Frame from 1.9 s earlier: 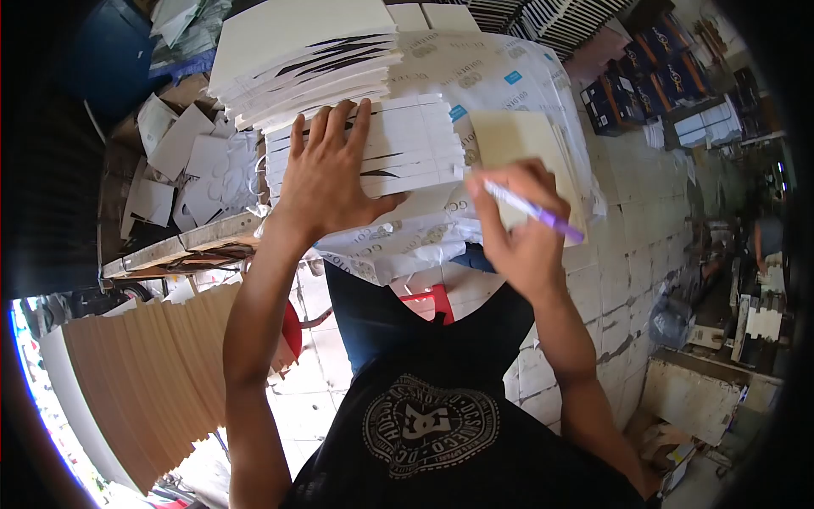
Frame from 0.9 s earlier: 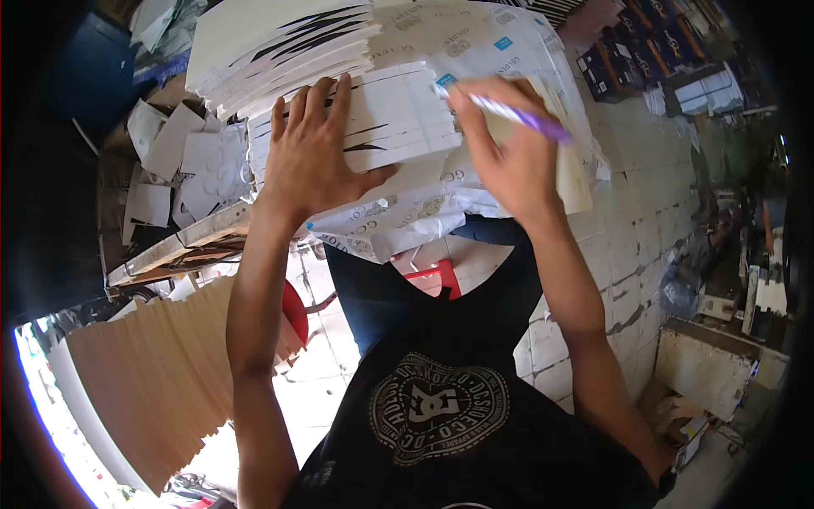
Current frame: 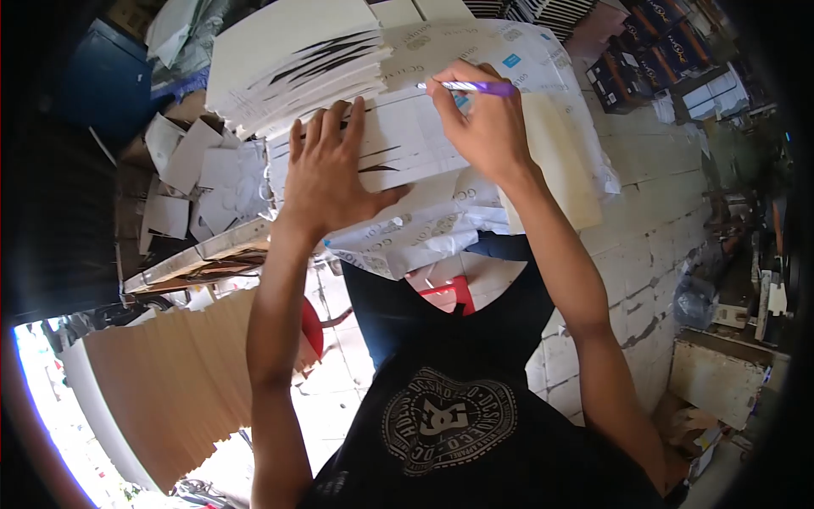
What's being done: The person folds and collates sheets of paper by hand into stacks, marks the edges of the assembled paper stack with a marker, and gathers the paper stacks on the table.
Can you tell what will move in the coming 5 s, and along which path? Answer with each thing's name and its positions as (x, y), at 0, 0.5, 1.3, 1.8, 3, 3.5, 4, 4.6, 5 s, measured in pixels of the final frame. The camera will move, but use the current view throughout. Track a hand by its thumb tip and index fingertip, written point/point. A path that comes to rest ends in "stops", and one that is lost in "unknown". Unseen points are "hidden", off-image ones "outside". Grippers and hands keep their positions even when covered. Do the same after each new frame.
purple and white pen: (469, 87) (531, 196) (529, 60) (453, 69) (465, 67) stops
thick stack of folded cream paper: (369, 144) (369, 144) (369, 144) (373, 156) (386, 241) (400, 238) (375, 137) (375, 135) (386, 148)
left hand: (398, 188)/(356, 99) (395, 186)/(359, 99) (397, 187)/(361, 99) (380, 201)/(371, 91) (288, 262)/(327, 265) (327, 303)/(303, 252) (333, 191)/(298, 130) (330, 196)/(292, 126) (300, 142)/(308, 141)
right hand: (438, 87)/(444, 86) (484, 180)/(487, 175) (514, 64)/(531, 80) (465, 72)/(474, 69) (445, 246)/(438, 239) (490, 270)/(475, 177) (449, 165)/(447, 75) (450, 160)/(443, 69) (450, 106)/(437, 96)

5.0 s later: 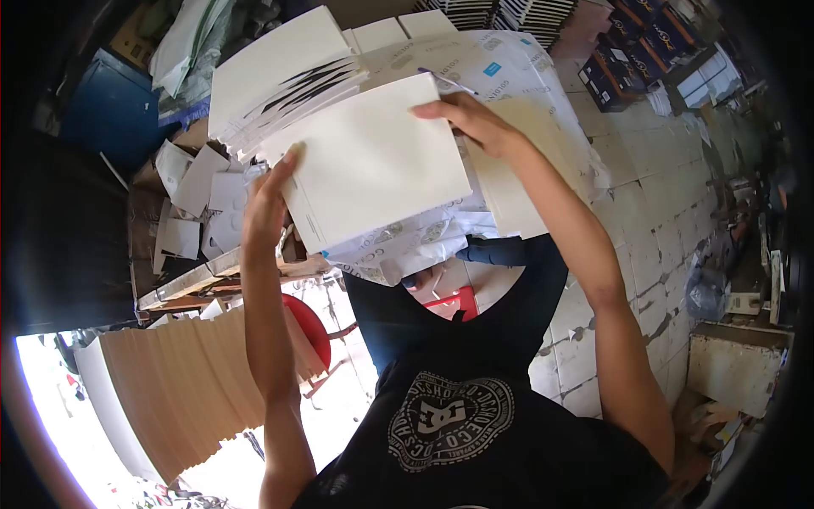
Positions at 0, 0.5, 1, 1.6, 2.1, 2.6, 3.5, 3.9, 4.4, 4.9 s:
thick stack of folded cream paper: (371, 163) (379, 173) (402, 172) (370, 174) (387, 175) (380, 174) (375, 180) stops
single cream paper sheet: (521, 172) (521, 172) (521, 172) (521, 172) (521, 172) (521, 172) (574, 152) (499, 302) (473, 301) (643, 191)
small white paper scrap: hidden hidden hidden hidden hidden hidden hidden hidden (537, 278) (234, 173)
left hand: (292, 163)/(302, 162) (306, 154)/(323, 158) (408, 145)/(384, 114) (254, 203)/(300, 182) (260, 193)/(301, 161) (265, 204)/(303, 178) (563, 285)/(568, 250) (562, 287)/(564, 263) (533, 292)/(532, 269) (245, 199)/(240, 198)
right hand: (418, 119)/(413, 111) (416, 123)/(426, 136) (479, 207)/(473, 181) (465, 181)/(457, 172) (477, 129)/(441, 121) (455, 122)/(427, 122) (629, 195)/(627, 189) (585, 288)/(577, 272) (533, 278)/(536, 276) (704, 272)/(693, 253)

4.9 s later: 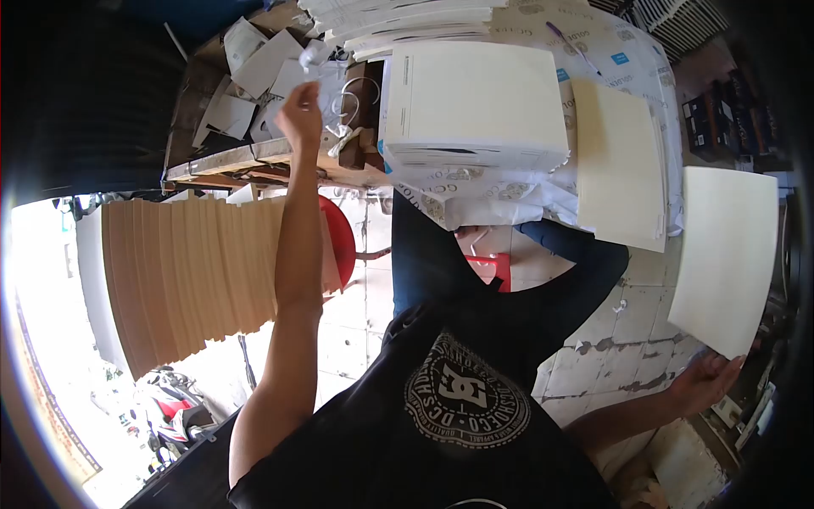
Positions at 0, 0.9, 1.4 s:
single cream paper sheet: (725, 258) (605, 54) (458, 71)
left hand: (317, 86)/(311, 84) (336, 81)/(400, 49) (393, 100)/(398, 102)
right hand: (732, 366)/(733, 342) (696, 140)/(691, 113) (563, 131)/(575, 141)

